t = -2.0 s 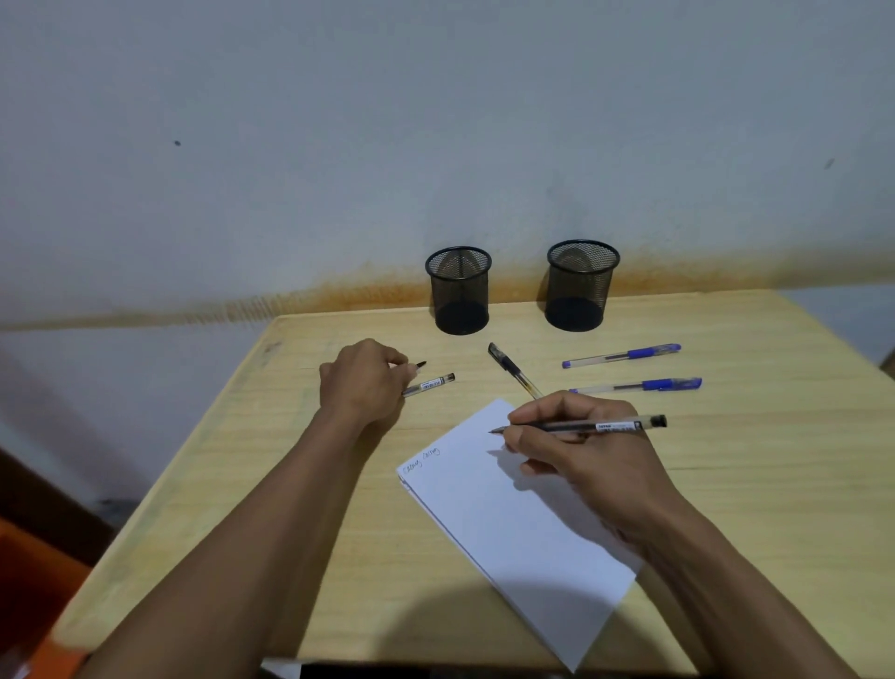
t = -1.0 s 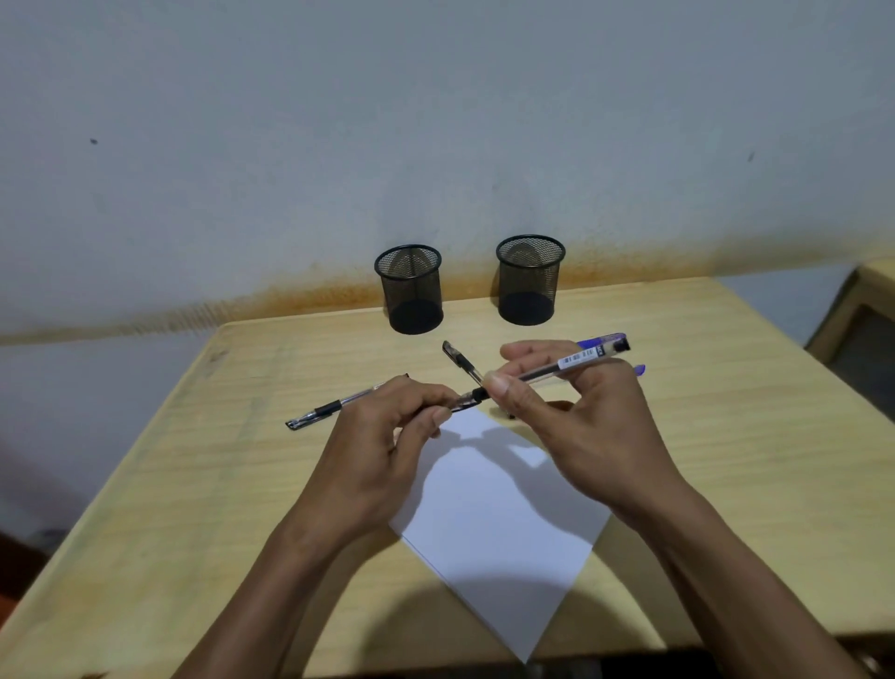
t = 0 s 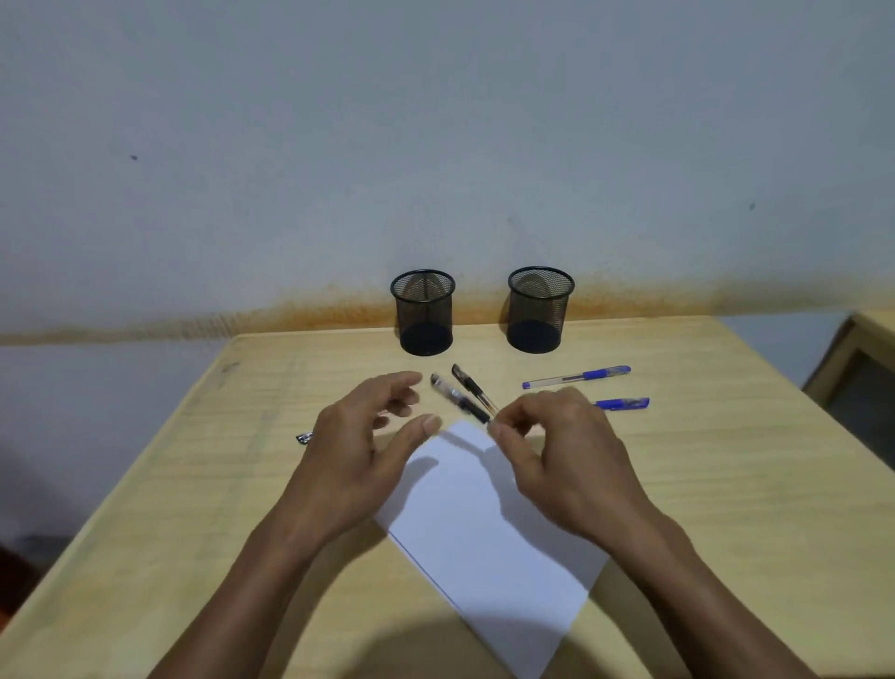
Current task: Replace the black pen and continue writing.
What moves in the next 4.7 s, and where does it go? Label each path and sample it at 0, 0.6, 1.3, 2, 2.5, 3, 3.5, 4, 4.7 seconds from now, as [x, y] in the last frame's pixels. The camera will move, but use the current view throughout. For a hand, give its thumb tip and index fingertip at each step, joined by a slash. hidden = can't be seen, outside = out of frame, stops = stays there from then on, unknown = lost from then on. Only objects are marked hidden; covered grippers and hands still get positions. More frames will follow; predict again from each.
black gel pen: [305, 438] [305, 438] [305, 422] [364, 424] [585, 368] [479, 413] [416, 422] [372, 438] [364, 437]
black pen cap: [442, 386] [461, 373] stops
black pen cap: [303, 438] [303, 438] [303, 435] [396, 413] [408, 413] [357, 422] [351, 416] stops
left hand: [430, 419]/[422, 382] [341, 458]/[287, 460] [338, 457]/[278, 432] [397, 420]/[403, 403] [405, 426]/[412, 425] [353, 425]/[348, 439] [387, 467]/[379, 430] [394, 515]/[397, 469] [393, 513]/[395, 468]
right hand: [494, 418]/[493, 427] [501, 389]/[507, 396] [357, 407]/[363, 399] [467, 380]/[481, 366] [535, 347]/[532, 356] [474, 401]/[468, 409] [436, 439]/[448, 437] [420, 470]/[434, 465] [422, 474]/[435, 467]

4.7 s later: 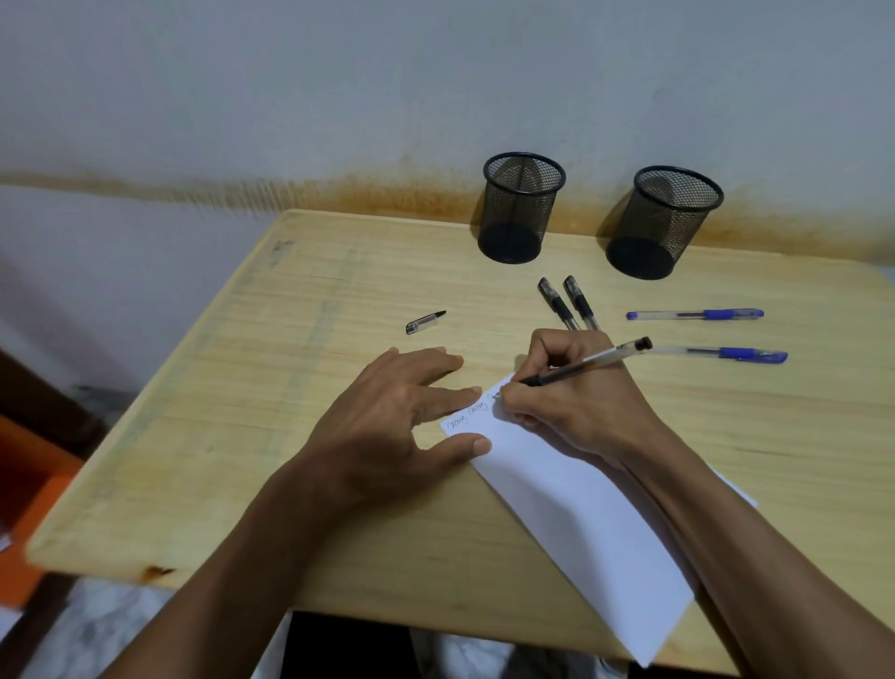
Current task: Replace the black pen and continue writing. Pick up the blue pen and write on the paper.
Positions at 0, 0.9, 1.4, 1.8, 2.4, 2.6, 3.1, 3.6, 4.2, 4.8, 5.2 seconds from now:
black gel pen: [575, 368] [580, 365] [580, 363] [614, 348] [692, 381] [712, 405] [779, 336] [720, 352] [747, 384] [666, 321] [614, 309]
black pen cap: [425, 322] [425, 322] [425, 322] [425, 322] [432, 315] [436, 318] [579, 346] [590, 362] [607, 369] [622, 261] [593, 274]
left hand: [485, 440]/[478, 387] [486, 441]/[480, 386] [486, 440]/[481, 384] [487, 441]/[482, 386] [432, 316]/[419, 327] [427, 316]/[423, 344] [559, 348]/[588, 337] [584, 361]/[612, 353] [612, 367]/[630, 364] [573, 356]/[523, 290] [542, 399]/[492, 344]
right hand: [511, 399]/[530, 394] [513, 396]/[535, 391] [510, 394]/[535, 390] [532, 361]/[539, 361] [597, 379]/[611, 388] [615, 399]/[645, 399] [701, 324]/[704, 334] [664, 342]/[663, 354] [711, 377]/[707, 374] [672, 328]/[669, 352] [631, 311]/[630, 323]

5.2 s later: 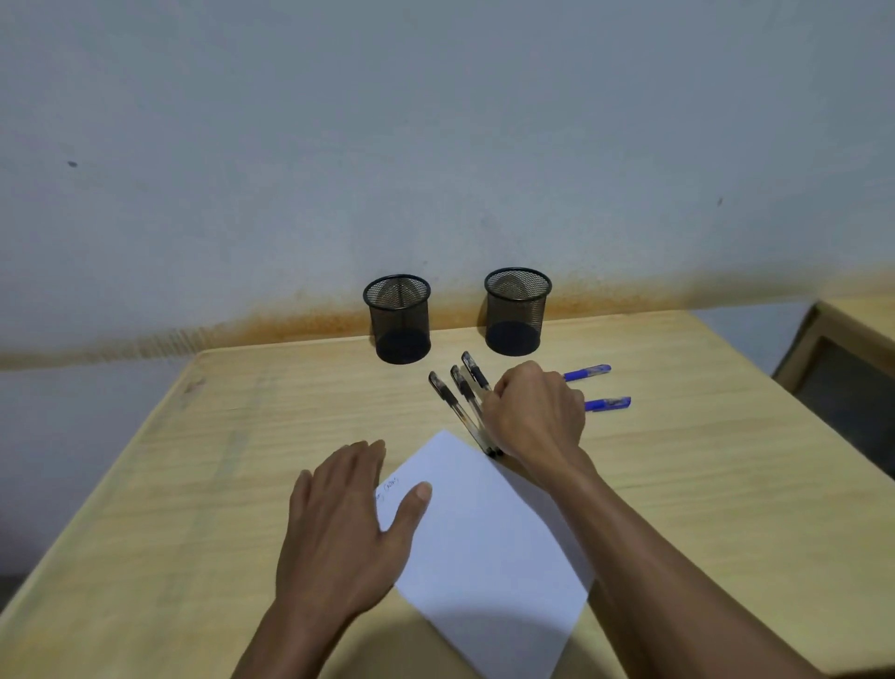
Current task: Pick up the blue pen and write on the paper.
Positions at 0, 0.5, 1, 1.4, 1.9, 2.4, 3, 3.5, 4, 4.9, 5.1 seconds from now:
blue gel pen: [592, 406] [592, 406] [567, 410] [538, 388] [528, 374] [492, 418] [499, 460] [489, 463] [492, 472] stops
white paper sheets: [482, 550] [482, 550] [482, 550] [482, 550] [482, 550] [482, 550] [497, 580] [508, 598] stops
blue pen cap: [618, 403] [584, 416] [542, 432] [498, 448] [410, 448] [347, 432] [338, 445] stops
left hand: [417, 486]/[383, 442] [420, 493]/[386, 450] [422, 493]/[384, 453] [451, 468]/[426, 420] [385, 457]/[405, 467] [351, 440]/[344, 436] [411, 542]/[399, 500] [418, 559]/[403, 501] stops
right hand: [497, 389]/[502, 398] [525, 377]/[532, 375] [564, 404]/[566, 401] [519, 398]/[514, 396] [497, 381]/[497, 385] [465, 419]/[460, 424] [475, 462]/[470, 474] [432, 500]/[433, 488] [429, 506]/[441, 505] [437, 503]/[448, 500] [437, 504]/[447, 498]

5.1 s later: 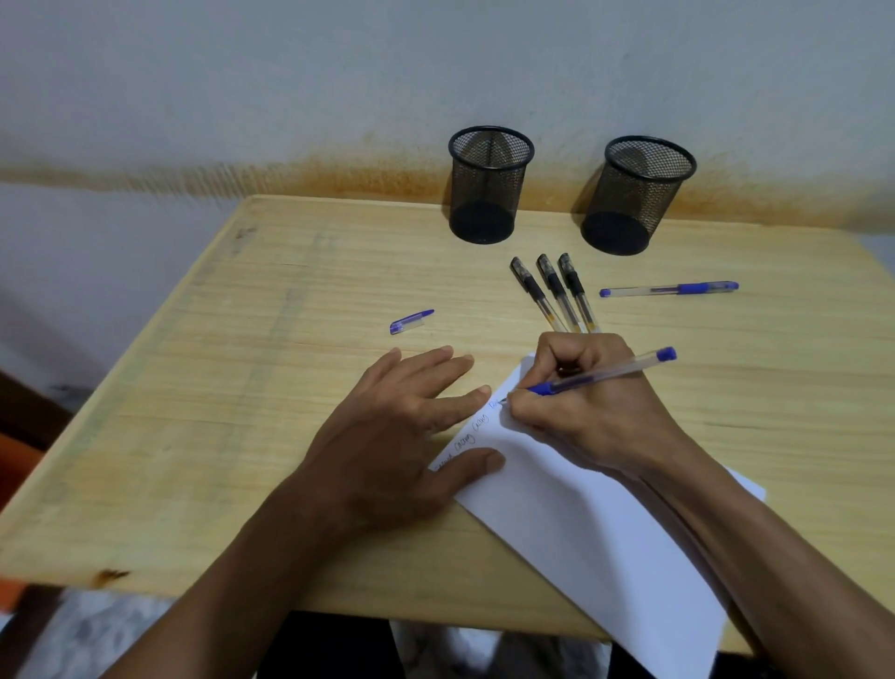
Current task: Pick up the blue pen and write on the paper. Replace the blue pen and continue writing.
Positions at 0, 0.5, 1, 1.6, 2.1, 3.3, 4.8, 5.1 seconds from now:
blue gel pen: [590, 377] [594, 372] [597, 373] [590, 368] [713, 372] [848, 368] [663, 329] [657, 314]
blue pen cap: [411, 322] [411, 322] [411, 322] [411, 322] [420, 317] [575, 358] [623, 300] [631, 289]
left hand: [498, 456]/[482, 395] [499, 456]/[482, 393] [499, 455]/[485, 394] [497, 456]/[484, 391] [429, 330]/[417, 319] [552, 356]/[575, 343] [454, 322]/[421, 354] [452, 336]/[416, 319]
right hand: [516, 403]/[532, 400] [518, 399]/[535, 396] [522, 396]/[542, 395] [512, 390]/[531, 388] [587, 366]/[608, 361] [706, 335]/[673, 347] [659, 329]/[665, 336] [656, 312]/[668, 316]

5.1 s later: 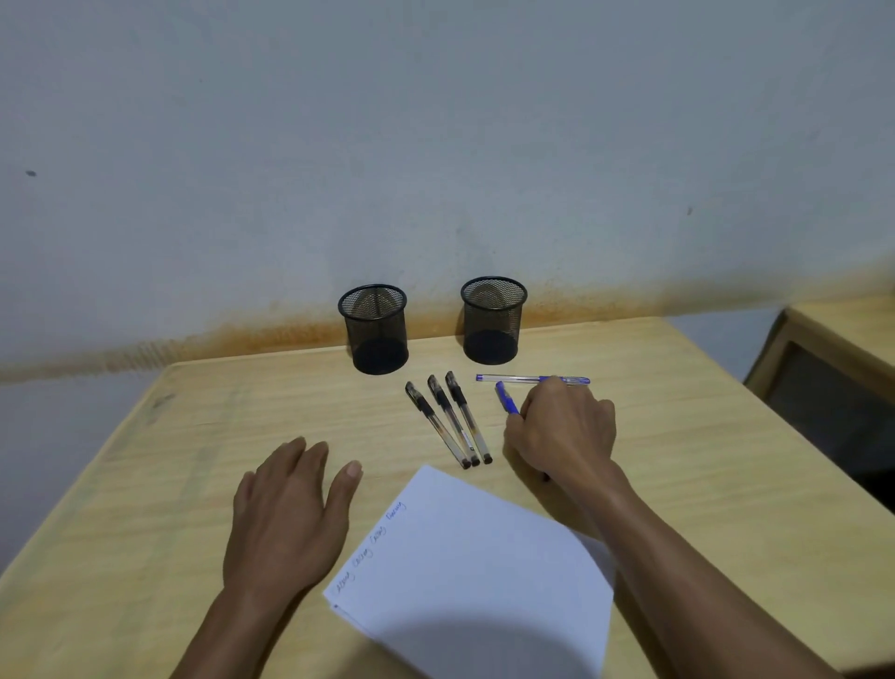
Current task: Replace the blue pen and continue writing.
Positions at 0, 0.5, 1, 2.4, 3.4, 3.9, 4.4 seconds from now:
blue gel pen: [533, 379] [532, 380] [533, 353] [505, 436] [475, 455] stops
blue pen cap: [576, 381] [559, 396] [536, 418] [336, 457] [318, 465] stops
left hand: [348, 467]/[321, 455] [352, 469]/[318, 458] [349, 462]/[322, 448] [318, 451]/[316, 450] [393, 550]/[394, 498] stops
right hand: [523, 410]/[534, 411] [538, 373]/[541, 366] [521, 364]/[523, 355] [448, 463]/[447, 457] [414, 498]/[430, 491] stops

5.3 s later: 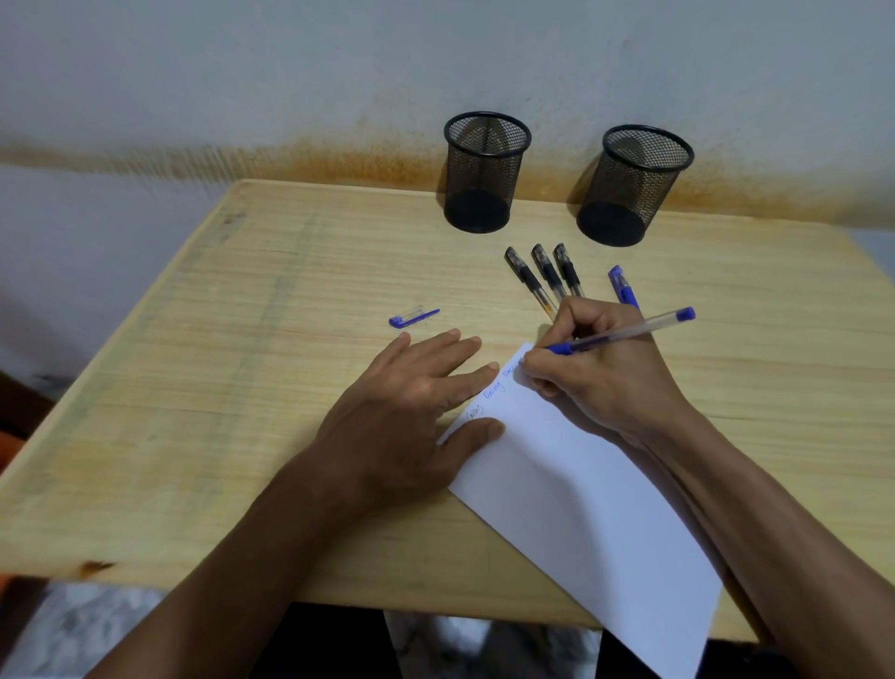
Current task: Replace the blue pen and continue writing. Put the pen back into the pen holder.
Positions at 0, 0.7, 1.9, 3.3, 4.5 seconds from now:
blue gel pen: [610, 336] [633, 328] [692, 305] [779, 338] [670, 334]
blue pen cap: [413, 318] [413, 318] [419, 319] [630, 357] [631, 281]
left hand: [492, 424]/[487, 371] [494, 423]/[489, 373] [437, 320]/[425, 302] [626, 370]/[636, 353] [605, 317]/[581, 298]
right hand: [525, 362]/[548, 360] [540, 347]/[557, 344] [571, 304]/[587, 300] [710, 340]/[682, 343] [672, 334]/[670, 344]

